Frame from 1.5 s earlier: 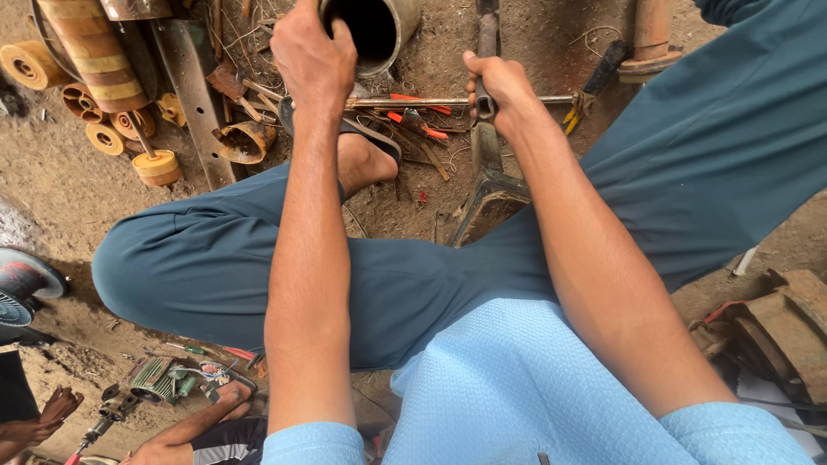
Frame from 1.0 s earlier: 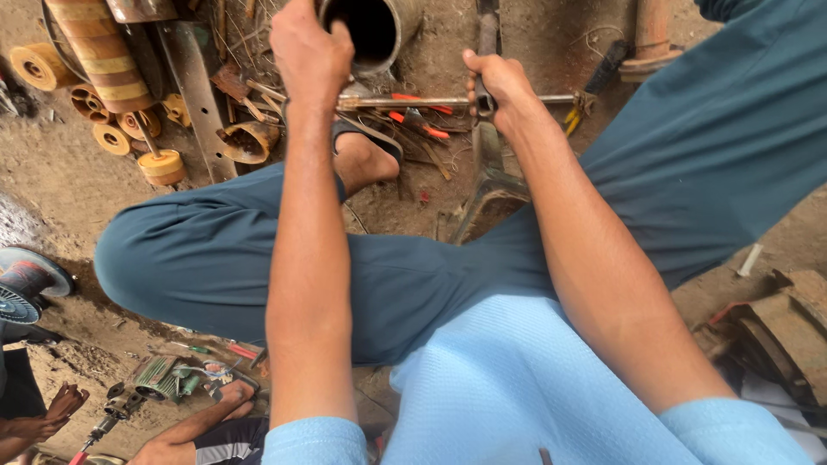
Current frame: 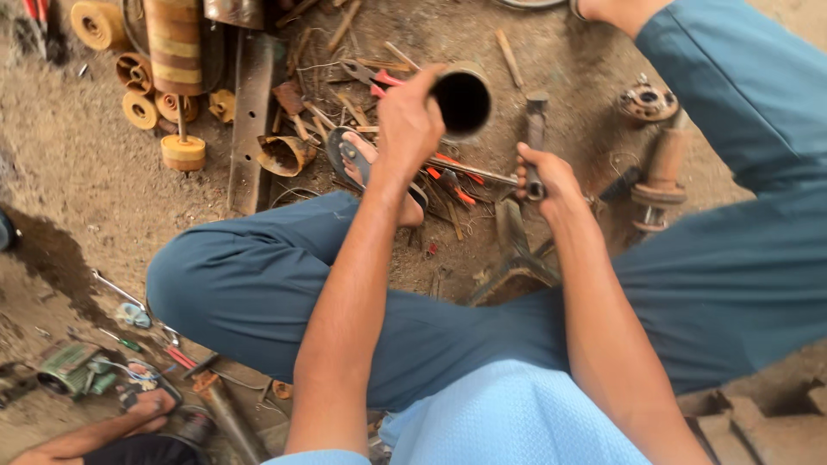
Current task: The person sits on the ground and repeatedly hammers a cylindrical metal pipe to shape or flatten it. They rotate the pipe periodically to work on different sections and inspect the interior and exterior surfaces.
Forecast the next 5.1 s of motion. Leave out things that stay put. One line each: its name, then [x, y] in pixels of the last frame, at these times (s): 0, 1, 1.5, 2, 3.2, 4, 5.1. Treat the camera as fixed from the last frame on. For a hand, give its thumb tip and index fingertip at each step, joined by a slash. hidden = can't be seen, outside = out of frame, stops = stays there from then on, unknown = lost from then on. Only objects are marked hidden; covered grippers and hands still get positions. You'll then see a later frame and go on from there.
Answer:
hollow steel pipe: [459, 98] [460, 110] [455, 99] [454, 95] [414, 104] [416, 109] [433, 116]
steel-handled hammer: [535, 139] [531, 138] [521, 143] [519, 151] [719, 97] [695, 64] [556, 87]
left hand: [427, 96]/[441, 61] [435, 105]/[437, 79] [425, 95]/[433, 68] [425, 91]/[433, 55] [364, 91]/[361, 98] [392, 92]/[379, 88] [439, 102]/[418, 91]
right hand: [520, 143]/[520, 157] [528, 142]/[525, 157] [516, 155]/[522, 168] [506, 157]/[500, 166] [774, 55]/[748, 54] [682, 2]/[699, 24] [527, 116]/[537, 116]

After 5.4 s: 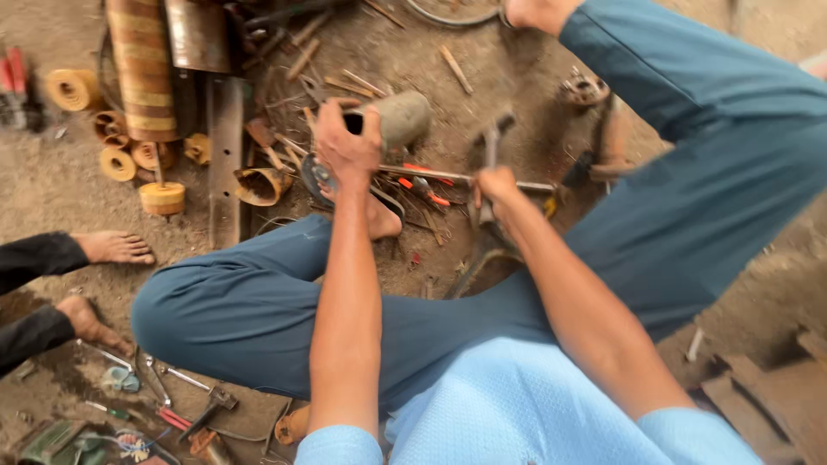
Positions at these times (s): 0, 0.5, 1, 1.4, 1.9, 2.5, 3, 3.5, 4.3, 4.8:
hollow steel pipe: [389, 120] [392, 122] [391, 110] [396, 131] [400, 149] [370, 144] [358, 142] [362, 148] [359, 155] [365, 148]
steel-handled hammer: [491, 158] [541, 54] [492, 134] [513, 111] [523, 74] [430, 163] outside [524, 73] [504, 129] [473, 94]
left hand: [364, 108]/[349, 106] [386, 109]/[368, 105] [373, 98]/[356, 90] [417, 119]/[337, 128] [415, 162]/[359, 129] [351, 135]/[334, 137] [316, 144]/[308, 150] [318, 140]/[312, 152] [311, 142]/[295, 146] [333, 143]/[325, 147]
right hand: [474, 172]/[471, 178] [499, 68]/[509, 61] [470, 156]/[476, 156] [484, 139]/[498, 138] [490, 114]/[507, 109] [421, 190]/[425, 176] outside [503, 107]/[502, 117] [472, 146]/[473, 148] [447, 124]/[467, 108]

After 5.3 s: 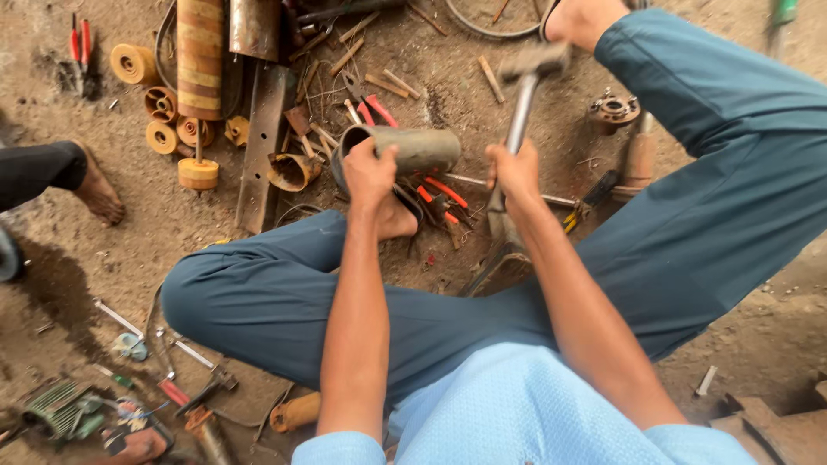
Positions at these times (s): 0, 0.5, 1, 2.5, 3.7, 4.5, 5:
hollow steel pipe: [404, 151] [396, 154] [435, 136] [457, 103] [464, 113] [466, 119] [467, 111]
steel-handled hammer: [519, 119] [483, 155] [546, 138] [558, 10] [476, 41] [499, 45] [533, 26]
left hand: [392, 143]/[383, 142] [365, 155]/[355, 148] [424, 134]/[411, 136] [443, 157]/[430, 106] [430, 156]/[424, 152] [442, 135]/[445, 142] [442, 120]/[445, 118]
right hand: [489, 151]/[502, 143] [473, 189]/[478, 183] [513, 165]/[520, 165] [542, 59]/[544, 66] [482, 81]/[480, 98] [492, 89]/[495, 101] [537, 54]/[534, 80]

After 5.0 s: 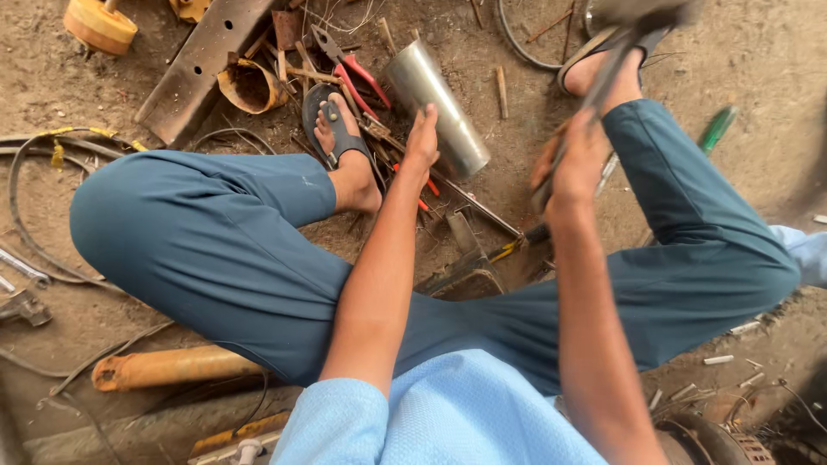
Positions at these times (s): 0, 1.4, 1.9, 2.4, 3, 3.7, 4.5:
hollow steel pipe: [437, 108] [443, 110] [422, 115] [449, 94] [449, 94] [449, 94] [440, 120]
steel-handled hammer: [600, 88] [560, 63] [513, 155] [583, 91] [530, 75] [513, 126] [511, 170]
left hand: [431, 106]/[426, 105] [401, 114]/[413, 132] [395, 121]/[406, 138] [400, 115]/[410, 135] [404, 117]/[413, 122] [401, 114]/[412, 120] [383, 77]/[372, 83]
right hand: [589, 115]/[567, 134] [560, 93]/[537, 115] [507, 171]/[493, 185] [568, 112]/[550, 132] [515, 107]/[505, 120] [510, 154]/[495, 176] [504, 178]/[491, 199]

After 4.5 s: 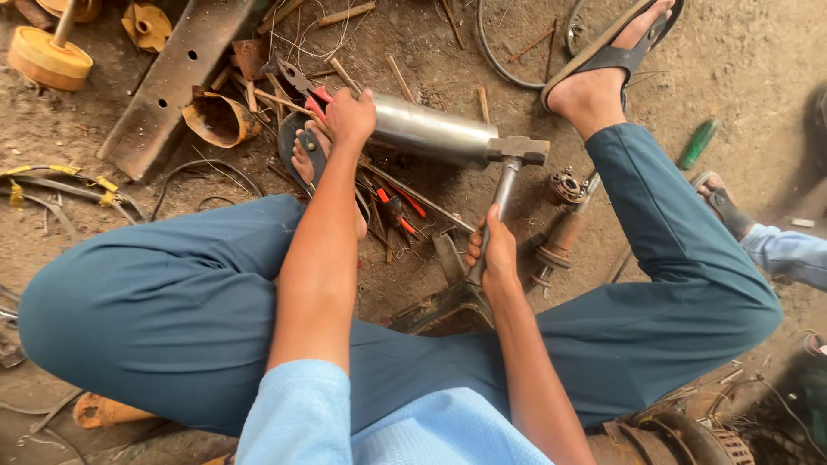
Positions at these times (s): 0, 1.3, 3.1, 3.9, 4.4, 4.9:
hollow steel pipe: [424, 132] [408, 223] [408, 223] [408, 223] [428, 208] [518, 289]
steel-handled hammer: [501, 196] [529, 90] [513, 181] [525, 200] [527, 228] [554, 264]
left hand: [362, 92]/[350, 96] outside unknown
right hand: [494, 206]/[480, 226] [523, 118]/[515, 141] [513, 188]/[495, 205] [521, 214]/[539, 214] [526, 202]/[558, 192] [589, 212]/[583, 207]

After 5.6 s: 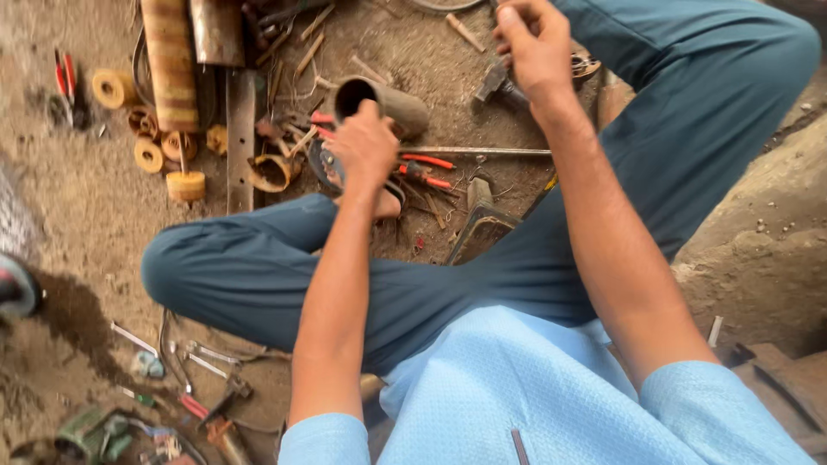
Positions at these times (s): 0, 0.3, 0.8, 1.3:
hollow steel pipe: [382, 108] [364, 96] [364, 102] [377, 113]
left hand: [385, 121]/[372, 123] [323, 86]/[306, 90] [368, 92]/[351, 94] [415, 148]/[414, 134]
right hand: [502, 10]/[497, 15] [497, 21]/[494, 28] [482, 42]/[480, 44] [452, 95]/[459, 87]

